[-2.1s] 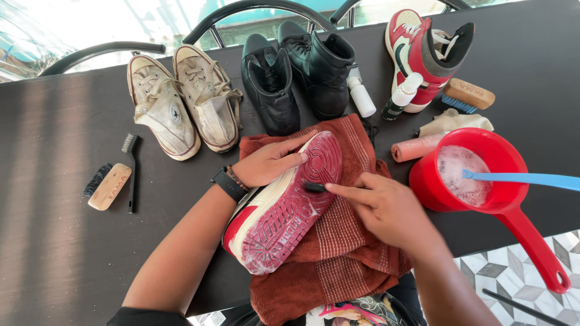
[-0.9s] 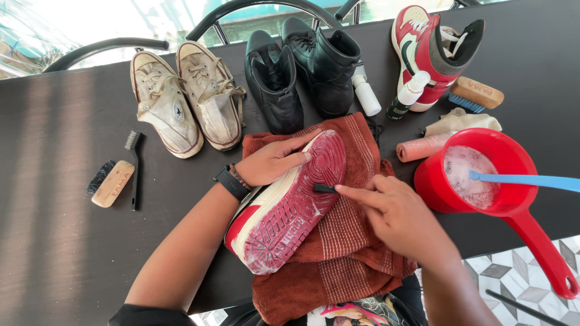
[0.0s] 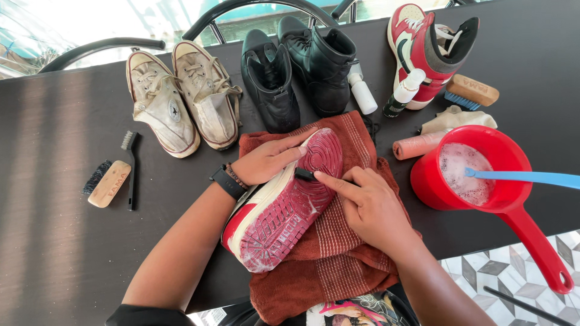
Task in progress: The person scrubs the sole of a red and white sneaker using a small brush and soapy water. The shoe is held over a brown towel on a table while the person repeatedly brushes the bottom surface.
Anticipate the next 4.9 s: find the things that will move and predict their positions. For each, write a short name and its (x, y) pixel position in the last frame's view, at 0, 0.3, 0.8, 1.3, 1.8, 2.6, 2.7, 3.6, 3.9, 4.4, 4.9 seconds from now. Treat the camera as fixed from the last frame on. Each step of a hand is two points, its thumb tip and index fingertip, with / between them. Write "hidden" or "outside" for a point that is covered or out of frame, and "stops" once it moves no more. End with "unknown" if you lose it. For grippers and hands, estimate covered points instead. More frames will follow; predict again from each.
small black brush: (323, 180) (325, 182) (324, 175) (339, 181) (326, 171) (341, 159) (329, 167) (340, 180) (326, 182) (333, 190) (335, 190)
right hand: (342, 193)/(317, 177) (344, 190)/(319, 178) (341, 183)/(318, 172) (356, 186)/(332, 178) (341, 177)/(319, 166) (356, 171)/(336, 155) (346, 179)/(323, 164) (360, 188)/(333, 175) (346, 188)/(317, 178) (352, 196)/(325, 184) (354, 197)/(329, 184)

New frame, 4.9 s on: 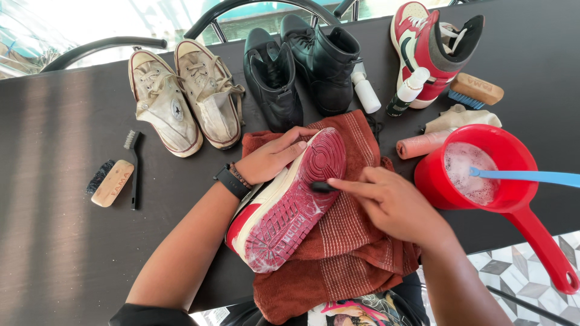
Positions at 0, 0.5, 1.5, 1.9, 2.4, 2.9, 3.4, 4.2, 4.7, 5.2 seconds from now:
small black brush: (339, 189) (340, 182) (327, 179) (325, 189) (328, 176) (330, 181) (319, 200) (330, 179) (319, 198) (320, 195)
right hand: (358, 196)/(333, 184) (359, 192)/(331, 174) (345, 192)/(317, 167) (344, 197)/(316, 178) (345, 189)/(321, 164) (349, 194)/(321, 170) (339, 208)/(307, 191) (344, 191)/(321, 167) (342, 208)/(308, 186) (340, 205)/(305, 182)

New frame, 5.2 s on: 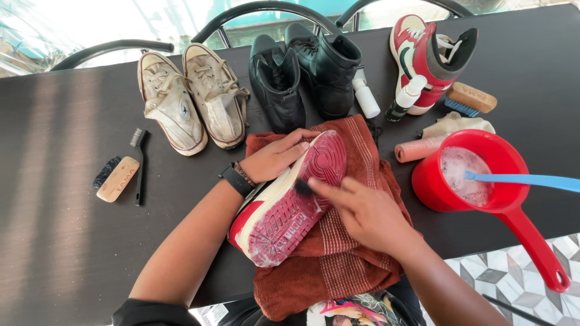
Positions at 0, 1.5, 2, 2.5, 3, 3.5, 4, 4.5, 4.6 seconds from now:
small black brush: (321, 193) (323, 199) (330, 175) (317, 189) (340, 157) (335, 161) (352, 154) (341, 183) (351, 163)
right hand: (340, 203)/(307, 181) (314, 188)/(335, 202) (323, 173)/(347, 183) (309, 188)/(330, 199) (334, 157)/(355, 169) (326, 159)/(345, 174) (344, 152)/(363, 170) (332, 181)/(352, 197) (344, 162)/(363, 178)

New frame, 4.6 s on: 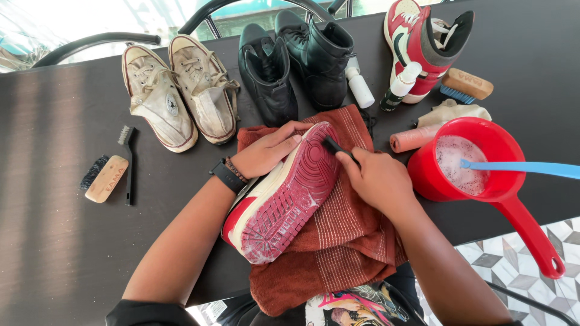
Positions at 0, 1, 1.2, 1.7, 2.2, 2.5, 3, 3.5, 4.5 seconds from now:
small black brush: (346, 156) (340, 185) (331, 205) (339, 187) (342, 199) (339, 199) (335, 215) (346, 188) (339, 171)
right hand: (339, 154)/(358, 170) (333, 186)/(355, 197) (327, 208)/(348, 214) (333, 193)/(355, 199) (340, 204)/(359, 208) (335, 203)/(355, 208) (331, 221)/(348, 222) (341, 193)/(359, 196) (331, 171)/(350, 184)

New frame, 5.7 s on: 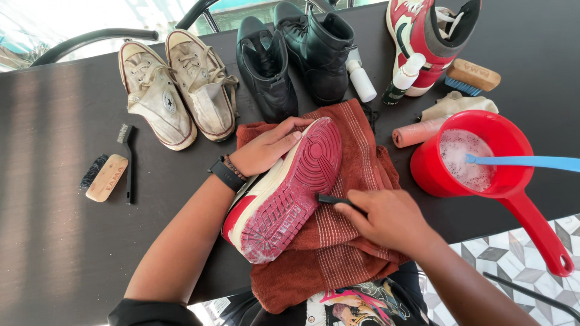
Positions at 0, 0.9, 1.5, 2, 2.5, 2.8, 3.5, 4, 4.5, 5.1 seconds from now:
red and white sneaker with soapy sole: (283, 192) (283, 192) (282, 192) (282, 192) (282, 192) (282, 191) (266, 191) (266, 202) (255, 192) (259, 191)
small black brush: (344, 203) (344, 179) (347, 176) (349, 172) (347, 177) (346, 172) (350, 119) (334, 158) (329, 161) (336, 138)
left hand: (303, 132)/(320, 119) (302, 132)/(319, 119) (302, 132)/(319, 118) (303, 131)/(320, 119) (303, 131)/(319, 119) (306, 131)/(321, 116) (291, 142)/(312, 119) (297, 149)/(321, 119) (283, 143)/(308, 120) (287, 146)/(309, 126)
right hand: (338, 206)/(356, 213) (339, 171)/(353, 176) (342, 167)/(355, 171) (343, 164)/(357, 167) (340, 165)/(354, 172) (340, 159)/(354, 167) (340, 95)/(359, 115) (321, 141)/(339, 150) (314, 145)/(331, 153) (324, 125)/(342, 133)

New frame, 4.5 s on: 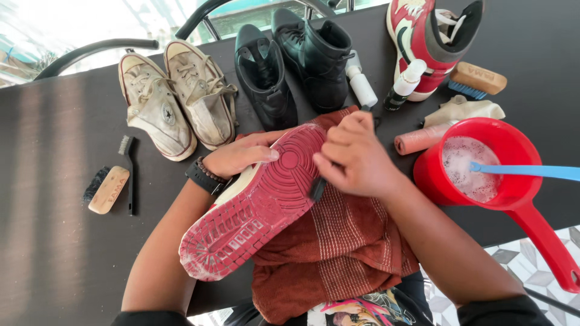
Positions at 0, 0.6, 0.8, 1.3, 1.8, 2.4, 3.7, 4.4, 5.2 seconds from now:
red and white sneaker with soapy sole: (256, 204) (260, 203) (260, 202) (263, 205) (265, 204) (269, 209) (271, 208) (263, 202) (263, 201)
small black brush: (330, 171) (337, 147) (330, 159) (327, 160) (322, 157) (332, 135) (330, 143) (342, 145) (338, 144)
left hand: (283, 155)/(308, 129) (287, 156)/(309, 135) (288, 157)/(309, 136) (290, 157)/(311, 135) (292, 159)/(312, 136) (295, 163)/(313, 134) (295, 168)/(312, 136) (289, 159)/(310, 131) (288, 159)/(310, 129)
right hand: (314, 155)/(332, 163) (324, 134)/(343, 141) (313, 146)/(334, 154) (310, 148)/(331, 156) (306, 143)/(328, 151) (320, 120)/(339, 136) (316, 127)/(339, 141) (327, 134)/(344, 143) (326, 130)/(344, 141)

